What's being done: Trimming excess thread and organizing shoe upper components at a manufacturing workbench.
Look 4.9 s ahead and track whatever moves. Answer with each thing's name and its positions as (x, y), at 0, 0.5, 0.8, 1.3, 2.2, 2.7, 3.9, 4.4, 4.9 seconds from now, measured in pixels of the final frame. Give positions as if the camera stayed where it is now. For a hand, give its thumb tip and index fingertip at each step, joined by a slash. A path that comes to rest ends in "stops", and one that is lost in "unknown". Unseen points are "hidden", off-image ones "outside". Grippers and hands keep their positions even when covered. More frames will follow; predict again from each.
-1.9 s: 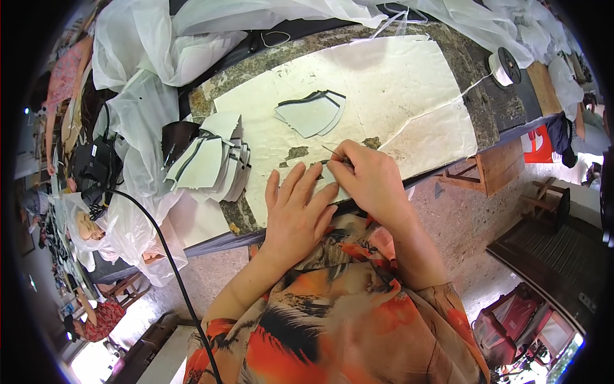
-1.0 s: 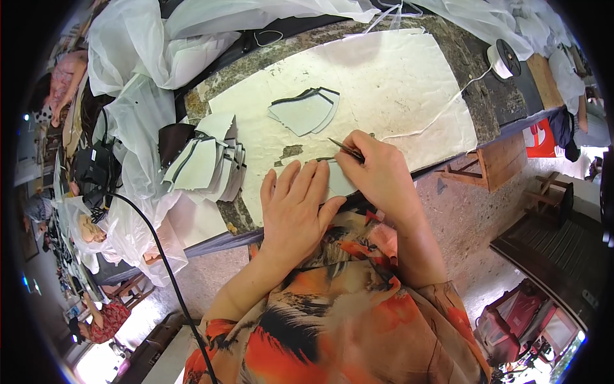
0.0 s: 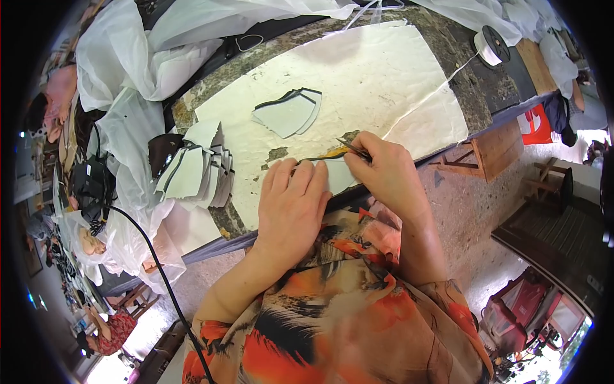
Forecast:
metal thread snips: (357, 151) (358, 151) (361, 151) (364, 152) (361, 155) (371, 164) (340, 163) (351, 141) (313, 107)
pale shoe upper piece with black edge: (331, 178) (334, 178) (336, 177) (337, 176) (333, 187) (314, 191) (323, 193) (288, 213) (205, 138)
thin white tape strip: (411, 110) (413, 112) (412, 108) (412, 104) (421, 110) (418, 105) (403, 103) (407, 95) (395, 75)
left hand: (323, 195)/(324, 162) (323, 196)/(326, 163) (322, 196)/(332, 164) (319, 194)/(332, 158) (331, 178)/(328, 164) (323, 175)/(317, 180) (324, 169)/(331, 163) (282, 190)/(286, 183) (210, 151)/(196, 126)
right hand: (352, 154)/(358, 152) (352, 155)/(357, 154) (353, 153)/(358, 152) (354, 150)/(360, 149) (353, 165)/(357, 162) (354, 171)/(349, 158) (334, 179)/(337, 153) (332, 151)/(334, 129) (309, 118)/(306, 100)

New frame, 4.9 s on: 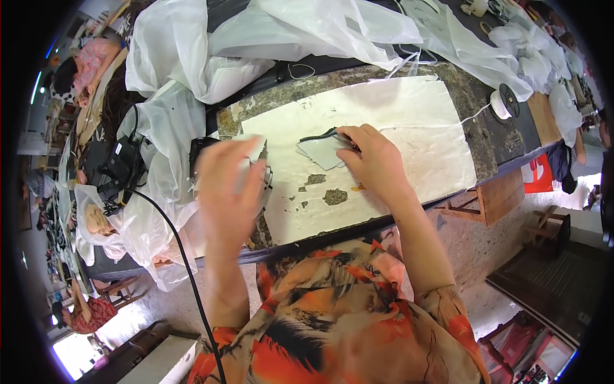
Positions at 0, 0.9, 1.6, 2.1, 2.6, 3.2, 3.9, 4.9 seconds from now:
metal thread snips: (349, 143) (355, 175) (393, 187) (405, 197) (396, 199) (379, 205) (355, 179) hidden
pale shoe upper piece with black edge: (251, 152) (215, 172) stops
pale shoe upper piece with black edge: (323, 151) (332, 186) (364, 198) (366, 200) (366, 200) (366, 200) (349, 204) (360, 202)
pale shoe upper piece with black edge: hidden (321, 190) (322, 158) stops
thin white tape strip: (422, 126) (421, 128) (439, 149) (439, 149) (436, 151) (436, 183) (431, 177) hidden
left hand: (259, 165)/(252, 139) (336, 156)/(329, 166) (318, 144)/(318, 123) (367, 196)/(370, 178) (361, 198)/(361, 200) (331, 229)/(334, 213) (344, 232)/(348, 208) (353, 222)/(346, 189)
right hand: (344, 153)/(343, 136) (352, 175)/(350, 163) (377, 195)/(379, 188) (384, 201)/(381, 193) (377, 202)/(374, 193) (353, 205)/(356, 204) (349, 181)/(355, 179) unknown

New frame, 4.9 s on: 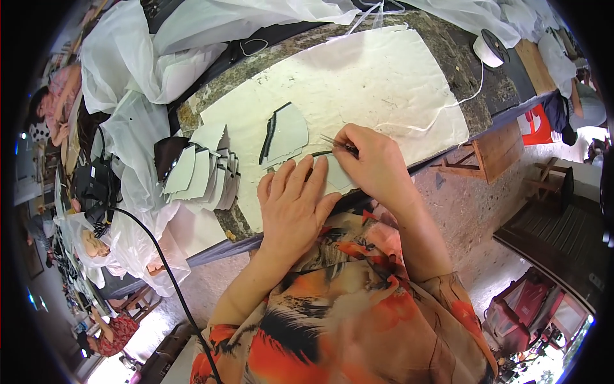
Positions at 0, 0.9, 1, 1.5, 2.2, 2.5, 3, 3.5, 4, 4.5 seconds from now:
metal thread snips: hidden (362, 140) (362, 140) (369, 139) (361, 158) (362, 166) (344, 164) (350, 162) (360, 151) (349, 142)
pale shoe upper piece with black edge: (334, 175) (348, 166) (348, 166) (346, 170) (326, 191) (310, 190) (312, 196) (325, 197) (324, 194) (195, 184)
thin white tape strip: hidden (430, 108) (430, 108) (434, 111) (426, 106) (421, 102) (413, 102) (411, 102) (415, 97) (408, 92)
left hand: (334, 196)/(320, 161) (333, 184)/(338, 157) (332, 184)/(338, 156) (331, 182)/(331, 148) (322, 178)/(320, 179) (306, 172)/(308, 170) (306, 175)/(313, 168) (321, 177)/(327, 169) (319, 175)/(326, 169) (188, 170)/(182, 156)

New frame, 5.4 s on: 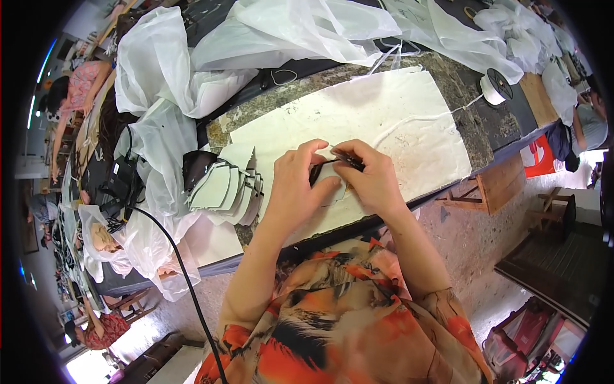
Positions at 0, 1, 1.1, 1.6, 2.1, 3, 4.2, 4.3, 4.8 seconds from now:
metal thread snips: (349, 160) (374, 209) (372, 212) (368, 205) (365, 245) (353, 196) (366, 192) (367, 193) (383, 191)
pale shoe upper piece with black edge: (329, 180) (353, 183) (353, 183) (353, 183) (352, 194) (340, 208) (353, 213) (354, 213) (364, 209)
thin white tape strip: (420, 118) (417, 153) (416, 156) (413, 158) (419, 173) (431, 172) (433, 161) (434, 159) (443, 160)
left hand: (334, 183)/(324, 152) (338, 195)/(344, 185) (343, 196)/(350, 193) (335, 209)/(336, 209) (341, 231)/(345, 209) (346, 239)/(350, 218) (354, 233)/(345, 201) (355, 232)/(346, 200) (354, 224)/(353, 199)
right hand: (339, 166)/(340, 149) (365, 215)/(351, 202) (365, 218)/(351, 206) (352, 211)/(353, 205) (344, 245)/(348, 245) (346, 199)/(353, 193) (362, 194)/(369, 187) (362, 194)/(369, 187) (379, 191)/(385, 186)

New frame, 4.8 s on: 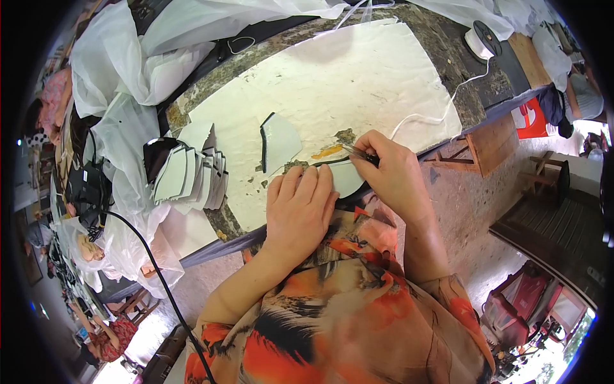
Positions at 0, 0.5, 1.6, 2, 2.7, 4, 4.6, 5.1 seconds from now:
metal thread snips: (363, 156) (368, 151) (360, 160) (359, 169) (339, 168) (303, 144) (338, 186) (334, 190)
pale shoe upper piece with black edge: (341, 179) (345, 178) (330, 185) (312, 199) (317, 202) (170, 176) stops
pale shoe upper piece with black edge: (280, 142) (280, 142) (280, 142) (280, 142) (280, 142) (295, 157) (312, 170) (310, 169)
thin white tape strip: (429, 118) (434, 121) (425, 109) (411, 105) (403, 106) (395, 87) (407, 117) (397, 120)
left hand: (333, 195)/(328, 167) (329, 194)/(341, 165) (339, 193)/(329, 175) (313, 187)/(314, 188) (315, 181)/(322, 174) (269, 179)/(261, 155) (316, 190)/(318, 169) (314, 201)/(310, 196)
right hand: (358, 155)/(364, 149) (360, 153)/(368, 146) (347, 171)/(351, 165) (342, 182)/(339, 161) (328, 186)/(327, 162) (305, 153)/(295, 122) (337, 197)/(321, 140) (329, 192)/(311, 153)

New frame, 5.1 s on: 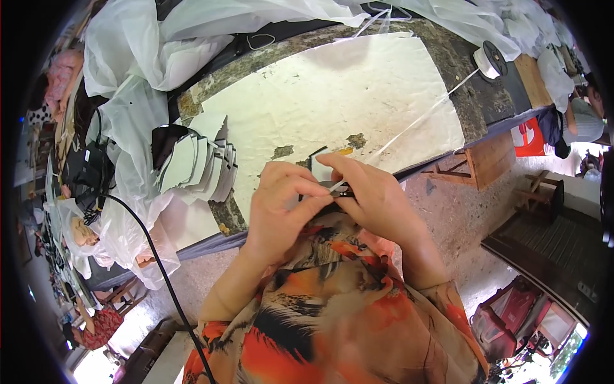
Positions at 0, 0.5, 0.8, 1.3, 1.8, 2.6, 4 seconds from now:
metal thread snips: (343, 191) (360, 191) (344, 231) (314, 171) (319, 173) (314, 174) (338, 174)
pale shoe upper piece with black edge: (321, 168) (323, 174) (324, 185) (304, 188) (304, 192) (304, 192) (321, 190)
thin white tape strip: (408, 129) (402, 127) (403, 150) (402, 121) (401, 121) (403, 117) (409, 118)
left hand: (323, 200)/(319, 195) (307, 201)/(306, 182) (297, 199)/(309, 183) (302, 212)/(308, 194) (301, 212)/(306, 195) (303, 210)/(307, 194) (305, 205)/(309, 177)
right hand: (337, 193)/(324, 152) (335, 197)/(333, 189) (319, 245)/(320, 238) (308, 174)/(315, 170) (312, 179)/(318, 176) (314, 177)/(314, 170) (346, 174)/(332, 165)

